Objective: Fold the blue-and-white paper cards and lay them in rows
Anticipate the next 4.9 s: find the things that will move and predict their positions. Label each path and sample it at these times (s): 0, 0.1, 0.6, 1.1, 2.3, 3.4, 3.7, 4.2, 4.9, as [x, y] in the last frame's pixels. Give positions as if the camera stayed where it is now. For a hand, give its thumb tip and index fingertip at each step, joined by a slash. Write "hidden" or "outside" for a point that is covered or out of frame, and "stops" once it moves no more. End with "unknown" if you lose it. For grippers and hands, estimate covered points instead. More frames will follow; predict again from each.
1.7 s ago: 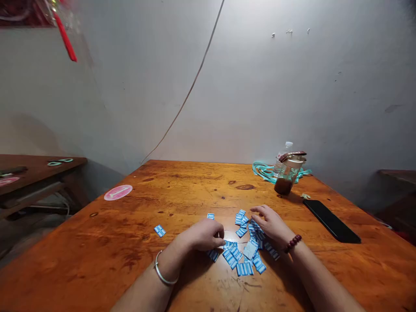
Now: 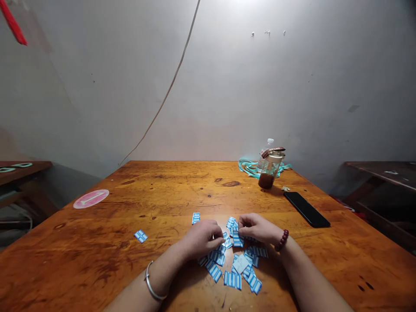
small stack of blue-and-white paper cards: hidden hidden [227, 229] [216, 212] [223, 216] [215, 214] [223, 222] [221, 216] [223, 217]
loose heap of blue-and-white paper cards: [235, 260] [235, 259] [226, 262] stops
left hand: [224, 240]/[223, 244] [224, 237]/[223, 240] [223, 233]/[224, 239] [216, 218]/[214, 218] [222, 219]/[223, 218] [215, 214]/[215, 214] [225, 226]/[225, 226] [220, 218]/[221, 218] [224, 222]/[223, 223]
right hand: [240, 233]/[242, 234] [239, 230]/[241, 231] [229, 229]/[228, 223] [231, 245]/[226, 242] [220, 220]/[219, 231] [234, 217]/[236, 221] [230, 218]/[232, 222] [228, 217]/[231, 220] [228, 218]/[226, 220]

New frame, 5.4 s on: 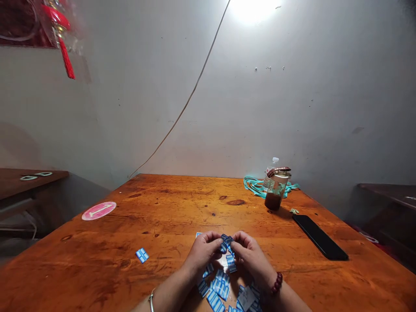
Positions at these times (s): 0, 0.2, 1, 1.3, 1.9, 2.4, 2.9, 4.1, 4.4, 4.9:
small stack of blue-and-white paper cards: [226, 239] [228, 239] [226, 238] [228, 239] [224, 239] [219, 234] [219, 235] [225, 237] [224, 241] [226, 242]
right hand: [230, 240]/[233, 245] [230, 240]/[232, 245] [228, 241]/[232, 246] [228, 242]/[233, 247] [232, 241]/[233, 245] [240, 242]/[239, 241] [240, 244]/[233, 240] [229, 241]/[233, 250] [225, 246]/[226, 250] [228, 243]/[224, 241]

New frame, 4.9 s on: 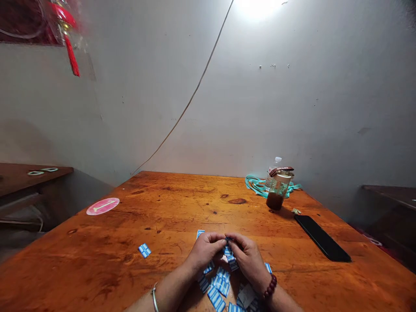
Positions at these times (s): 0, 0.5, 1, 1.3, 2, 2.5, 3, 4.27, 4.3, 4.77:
left hand: [229, 240]/[229, 244] [224, 235]/[228, 241] [223, 234]/[227, 242] [226, 237]/[228, 239] [224, 236]/[226, 242] [230, 244]/[229, 249] [227, 239]/[230, 241] [228, 239]/[230, 244] [229, 241]/[230, 246] [225, 235]/[229, 243]
right hand: [230, 240]/[225, 239] [229, 238]/[226, 243] [231, 242]/[226, 242] [233, 238]/[232, 236] [232, 240]/[228, 241] [231, 243]/[230, 245] [226, 255]/[225, 231] [231, 240]/[227, 233] [231, 240]/[227, 236] [233, 239]/[235, 244]

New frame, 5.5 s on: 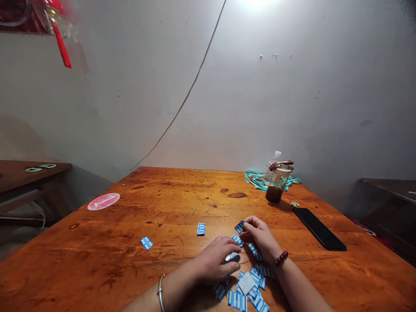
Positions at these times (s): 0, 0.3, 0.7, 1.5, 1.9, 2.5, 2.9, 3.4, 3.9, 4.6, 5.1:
small stack of blue-and-white paper cards: [240, 227] [239, 243] [220, 232] [222, 231] stops
small stack of blue-and-white paper cards: hidden hidden hidden hidden hidden hidden [215, 256] [219, 260] [220, 254] [221, 240] [223, 242]
loose heap of blue-and-white paper cards: [242, 277] [245, 279] [231, 275] [231, 275] [231, 275] [231, 275] [235, 277] [233, 276] [234, 282] [231, 280] [231, 280]
left hand: [240, 268]/[246, 256] [237, 275]/[239, 270] [203, 209]/[206, 215] [211, 218]/[213, 225] [211, 218]/[212, 225] [224, 250]/[224, 250] [214, 295]/[218, 264] [219, 283]/[223, 275] [220, 253]/[217, 255] [225, 242]/[222, 238] [224, 241]/[225, 247]
right hand: [243, 224]/[245, 227] [240, 243]/[242, 244] [225, 228]/[224, 230] [228, 226]/[224, 223] [230, 223]/[227, 222] [258, 252]/[256, 256] [261, 256]/[255, 242] [250, 289]/[243, 273] [253, 273]/[247, 267] [226, 237]/[224, 243] [227, 239]/[225, 247]

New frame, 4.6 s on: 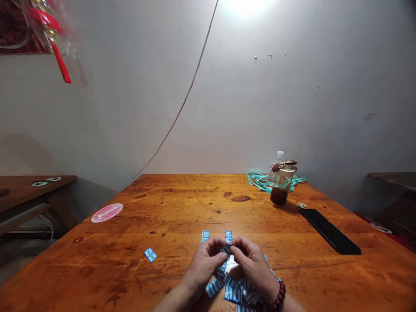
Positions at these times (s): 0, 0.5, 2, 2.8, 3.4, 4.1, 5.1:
small stack of blue-and-white paper cards: [227, 249] [229, 252] [216, 241] [209, 234] [211, 238] [218, 245] [219, 239]
left hand: [231, 252]/[227, 246] [229, 251]/[231, 257] [219, 242]/[212, 245] [212, 235]/[212, 237] [214, 240]/[215, 239] [218, 245]/[219, 243] [220, 241]/[221, 240]
right hand: [232, 246]/[230, 252] [233, 248]/[231, 256] [221, 244]/[222, 246] [225, 265]/[224, 256] [228, 246]/[222, 246] [224, 250]/[221, 235] [223, 241]/[227, 248]

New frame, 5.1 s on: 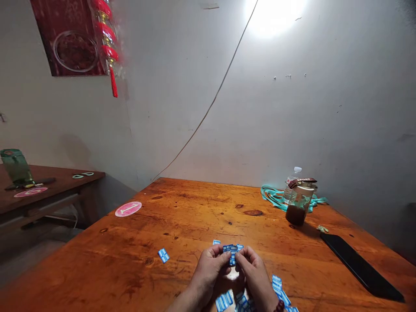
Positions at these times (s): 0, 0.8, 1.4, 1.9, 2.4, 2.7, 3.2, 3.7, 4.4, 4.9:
small stack of blue-and-white paper cards: [231, 249] [218, 239] [220, 244] [220, 244] [223, 249] [228, 253] [230, 252] [230, 252] [232, 256] [233, 264]
left hand: [233, 251]/[232, 251] [222, 242]/[222, 239] [225, 245]/[224, 244] [224, 246]/[223, 245] [227, 252]/[227, 250] [233, 256]/[232, 257] [235, 256]/[232, 257] [235, 254]/[233, 258] [234, 252]/[237, 262] [233, 252]/[241, 262]
right hand: [234, 252]/[239, 261] [232, 300]/[224, 292] [237, 299]/[226, 294] [236, 274]/[233, 278] [233, 258]/[228, 248] [235, 256]/[233, 245] [237, 254]/[239, 258] [237, 257]/[239, 260] [238, 258]/[239, 261] [242, 261]/[237, 259]

